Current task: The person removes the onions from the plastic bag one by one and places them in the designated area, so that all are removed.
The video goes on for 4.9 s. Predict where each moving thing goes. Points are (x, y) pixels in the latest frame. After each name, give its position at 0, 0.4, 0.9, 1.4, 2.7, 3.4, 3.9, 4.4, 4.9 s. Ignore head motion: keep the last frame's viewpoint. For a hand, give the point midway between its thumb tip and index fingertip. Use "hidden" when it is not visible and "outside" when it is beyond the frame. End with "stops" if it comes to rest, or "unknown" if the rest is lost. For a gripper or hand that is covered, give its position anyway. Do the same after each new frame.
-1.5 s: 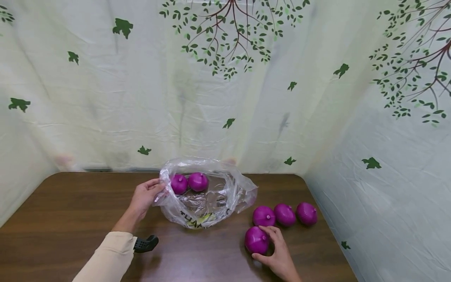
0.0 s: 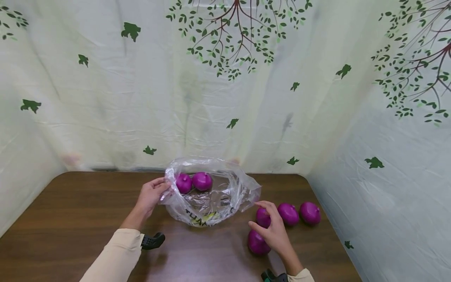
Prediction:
right hand: (245, 213) (233, 199) (223, 193) (215, 187) (202, 179) (197, 179) stops

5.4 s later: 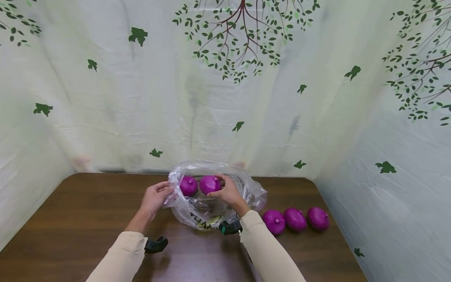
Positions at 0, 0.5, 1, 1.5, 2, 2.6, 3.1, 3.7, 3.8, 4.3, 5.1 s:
purple onion: (210, 186) (216, 189) (226, 192) (236, 194) (252, 198) (273, 204) (286, 212) (292, 225) (292, 227) (292, 235) (291, 240)
right hand: (204, 185) (210, 189) (220, 192) (229, 193) (245, 197) (265, 204) (280, 212) (285, 225) (285, 227) (285, 236) (283, 241)

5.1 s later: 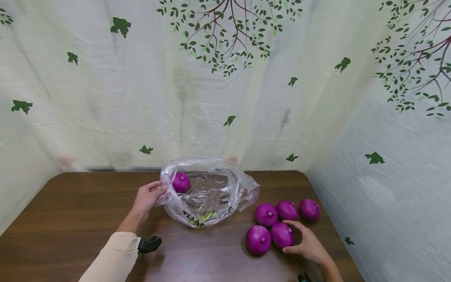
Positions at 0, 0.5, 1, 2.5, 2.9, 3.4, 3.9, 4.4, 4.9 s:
right hand: (275, 234) (276, 233) (279, 228) (239, 196) (233, 192) (222, 192) (209, 185) (196, 181) (189, 179)

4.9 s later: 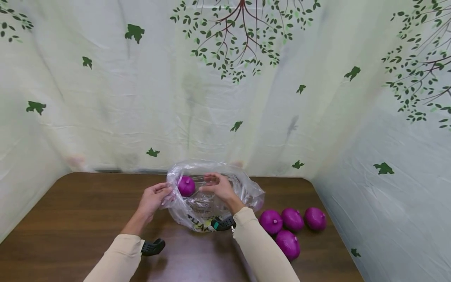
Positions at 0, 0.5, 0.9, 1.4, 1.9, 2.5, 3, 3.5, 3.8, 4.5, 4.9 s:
purple onion: (186, 186) (186, 186) (186, 186) (185, 186) (186, 185) (187, 186) (191, 187) (195, 187) (198, 188) (203, 191) (207, 193)
right hand: (195, 182) (190, 184) (185, 184) (180, 185) (178, 187) (179, 187) (184, 187) (188, 187) (192, 188) (197, 190) (201, 192)

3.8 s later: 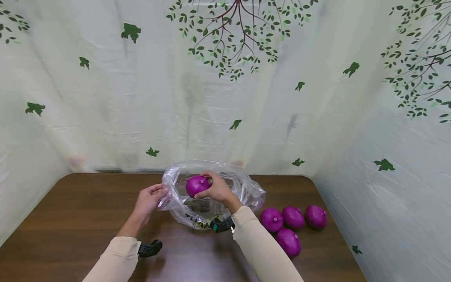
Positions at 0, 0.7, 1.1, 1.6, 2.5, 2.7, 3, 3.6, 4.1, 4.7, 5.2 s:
purple onion: (197, 187) (202, 191) (207, 192) (215, 193) (230, 195) (233, 195) (238, 197) (250, 200) (263, 200) (276, 204) (290, 208)
right hand: (191, 187) (196, 190) (200, 191) (208, 191) (224, 193) (227, 193) (232, 195) (244, 198) (257, 199) (270, 203) (285, 206)

